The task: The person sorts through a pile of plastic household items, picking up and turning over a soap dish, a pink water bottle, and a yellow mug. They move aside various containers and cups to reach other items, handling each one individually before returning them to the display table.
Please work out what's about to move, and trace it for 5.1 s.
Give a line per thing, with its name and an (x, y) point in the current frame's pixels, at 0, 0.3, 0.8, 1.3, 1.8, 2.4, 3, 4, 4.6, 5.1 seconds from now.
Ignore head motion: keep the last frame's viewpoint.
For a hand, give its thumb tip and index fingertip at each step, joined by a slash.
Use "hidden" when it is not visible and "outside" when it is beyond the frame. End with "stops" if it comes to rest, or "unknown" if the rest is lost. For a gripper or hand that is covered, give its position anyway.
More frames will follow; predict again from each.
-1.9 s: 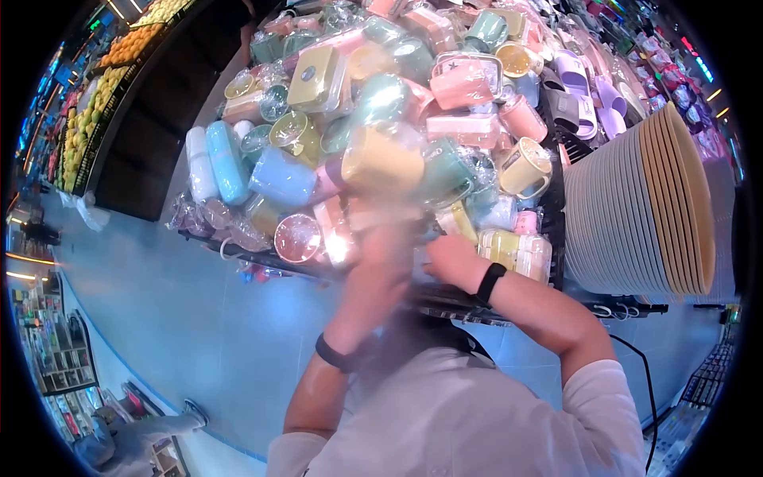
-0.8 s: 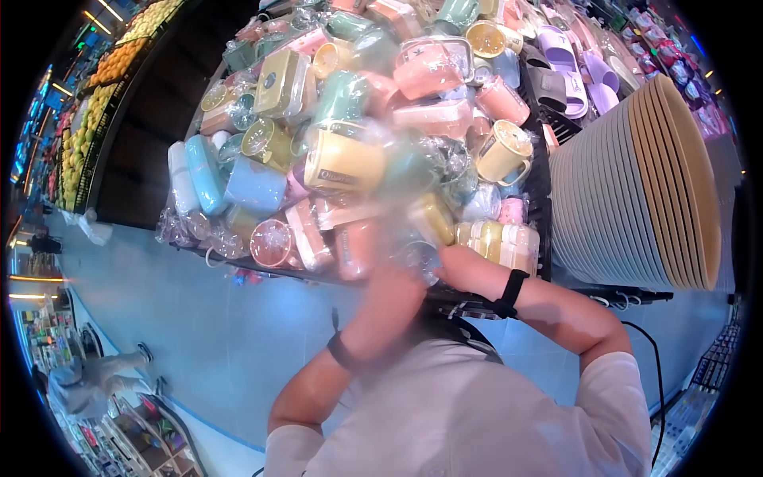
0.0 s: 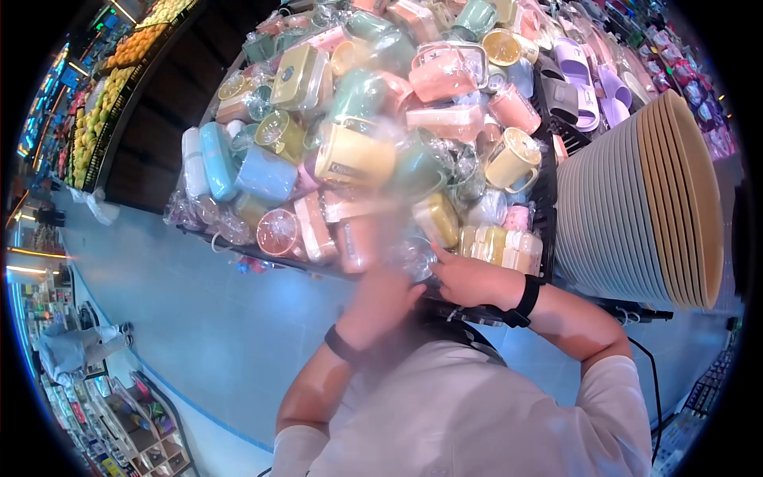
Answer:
left hand: (416, 293)/(406, 285) (377, 263)/(378, 247) (341, 247)/(342, 216) (362, 273)/(359, 233) (370, 266)/(366, 247) (341, 253)/(336, 222) (354, 275)/(349, 235) (371, 276)/(371, 219) (401, 280)/(414, 252) (415, 299)/(414, 278)
right hand: (443, 291)/(433, 269) (395, 261)/(386, 239) (368, 240)/(359, 221) (380, 267)/(372, 261) (383, 244)/(367, 216) (380, 223)/(378, 221) (380, 270)/(363, 235) (376, 250)/(366, 230) (430, 289)/(432, 274) (428, 293)/(437, 278)

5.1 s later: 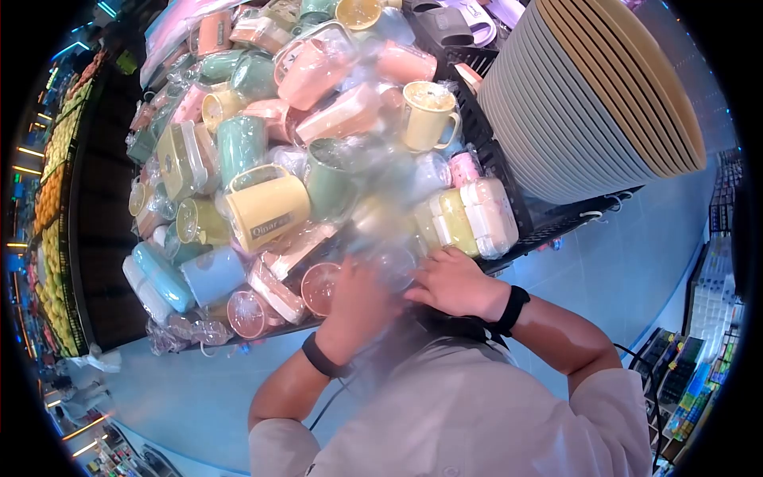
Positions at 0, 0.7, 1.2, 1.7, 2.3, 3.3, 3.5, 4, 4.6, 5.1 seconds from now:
blue plastic cup: (393, 267) (391, 270) hidden hidden hidden (378, 268) (378, 268) (378, 268) hidden hidden
yellow soap box: (381, 221) (381, 221) (394, 223) (398, 223) (446, 254) (439, 228) (436, 228) (438, 232) (421, 243) (417, 248)
left hand: (402, 307)/(390, 287) (407, 305)/(394, 288) (399, 241)/(383, 209) (425, 237)/(396, 210) (438, 270)/(398, 230) (452, 263)/(426, 217) (441, 266)/(417, 224) (446, 272)/(440, 226) (434, 271)/(424, 258) (418, 283)/(414, 269)
right hand: (411, 295)/(413, 273) (403, 298)/(415, 286) (395, 221)/(385, 225) (435, 226)/(412, 214) (496, 279)/(482, 266) (481, 261)/(460, 214) (478, 270)/(457, 232) (467, 252)/(440, 217) (450, 249)/(415, 216) (443, 253)/(403, 220)

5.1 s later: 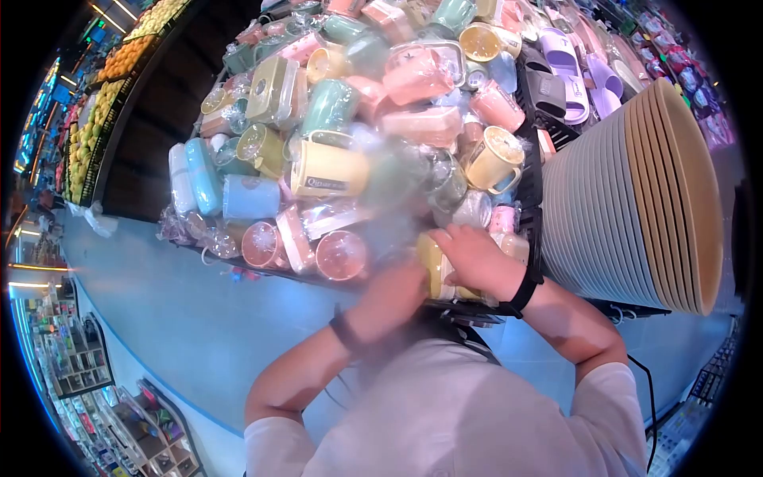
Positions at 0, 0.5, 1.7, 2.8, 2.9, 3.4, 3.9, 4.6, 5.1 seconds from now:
pink plastic cup: (341, 255) (331, 247) (374, 260) (374, 270) stops
yellow soap box: (433, 265) (427, 262) hidden (397, 273) stops
salmon pink soap box: (334, 217) (334, 217) (334, 217) (343, 228) (349, 229) (318, 223) (316, 243) (386, 238) (395, 273)
left hand: (419, 293)/(422, 280) (396, 278)/(402, 257) (379, 293)/(364, 235) (318, 251)/(312, 212) (322, 251)/(319, 210) (305, 242)/(285, 204) (301, 274)/(247, 235) (403, 318)/(408, 268) (384, 304)/(357, 227)
right hand: (452, 280)/(434, 235) (447, 285)/(431, 245) (389, 268)/(376, 234) (358, 250)/(362, 215) (356, 245)/(360, 213) (362, 233)/(361, 201) (362, 224)/(358, 204) (422, 256)/(422, 230) (416, 301)/(422, 255)

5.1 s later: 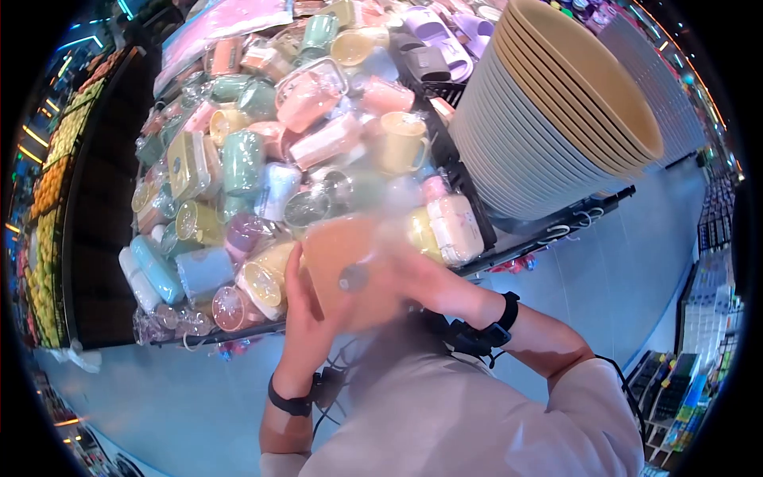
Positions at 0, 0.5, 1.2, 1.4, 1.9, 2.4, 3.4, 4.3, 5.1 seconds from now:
salmon pink soap box: (352, 272) (417, 233) (411, 235) stops
yellow mug with Qinar label: (269, 278) (269, 278) (269, 278) (269, 278) (269, 278) (288, 266) (266, 253) (343, 254) (294, 262)
left hand: (352, 298)/(300, 244) (421, 270)/(400, 213) (408, 271)/(402, 238) (408, 271)/(402, 234) (387, 284)/(375, 257) (263, 290)/(246, 264) (249, 302)/(175, 240) (330, 368)/(245, 217) (304, 342)/(205, 231)
right hand: (378, 281)/(366, 244) (436, 255)/(432, 214) (435, 261)/(419, 214) (435, 255)/(420, 212) (444, 268)/(422, 234) (344, 273)/(332, 264) (265, 322)/(241, 236) (376, 249)/(307, 194) (330, 336)/(258, 206)

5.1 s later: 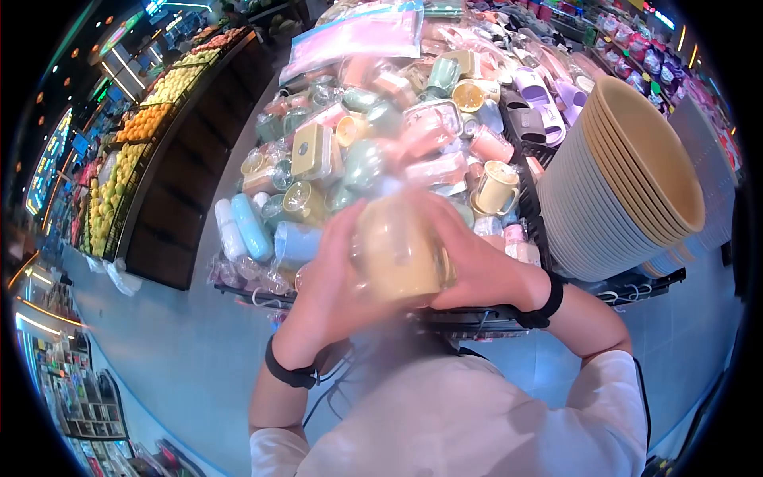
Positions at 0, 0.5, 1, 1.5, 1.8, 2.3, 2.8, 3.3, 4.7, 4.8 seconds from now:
yellow mug with Qinar label: (401, 249) (408, 284) (468, 293) (529, 213) (530, 218) (526, 227) (524, 230) (522, 233) (513, 229) (512, 229)
yellow mug with handle: (496, 188) (496, 188) (496, 188) (496, 188) (496, 188) (496, 188) (511, 196) (505, 188) hidden hidden
left hand: (401, 300)/(361, 196) (402, 279)/(401, 239) (461, 324)/(472, 247) (532, 236)/(539, 187) (538, 240)/(546, 195) (535, 235)/(547, 205) (516, 197)/(525, 180) (508, 191)/(504, 183) (502, 205)/(517, 174) (501, 206)/(515, 175)
right hand: (422, 302)/(410, 192) (426, 315)/(415, 249) (480, 321)/(485, 249) (535, 230)/(546, 196) (532, 234)/(544, 199) (537, 239)/(536, 212) (540, 224)/(539, 211) (513, 202)/(510, 194) (521, 235)/(523, 194) (520, 235)/(524, 194)

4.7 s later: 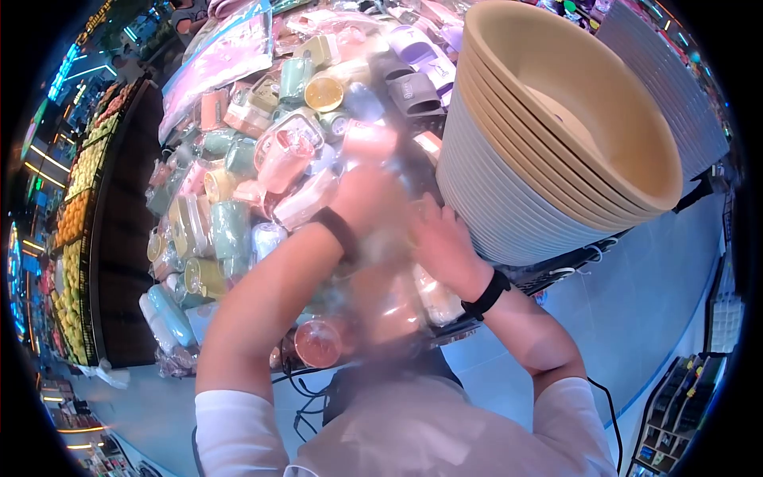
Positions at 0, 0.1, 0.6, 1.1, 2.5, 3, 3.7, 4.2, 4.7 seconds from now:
pale peach soap box: (237, 358) (237, 358) (237, 358) (237, 358) (202, 352) (221, 377) (270, 397) (261, 369) (319, 323)
left hand: (388, 219)/(398, 172) (387, 220)/(397, 173) (392, 227)/(402, 189) (219, 320)/(213, 290) (206, 370)/(194, 348) (231, 397)/(219, 337) (258, 403)/(258, 369) (252, 388)/(243, 339) (328, 367)/(304, 301)
right hand: (418, 252)/(407, 201) (417, 252)/(408, 200) (417, 258)/(415, 204) (355, 299)/(336, 261) (235, 356)/(205, 312) (247, 382)/(241, 316) (305, 398)/(289, 350) (297, 361)/(296, 311) (344, 296)/(328, 260)

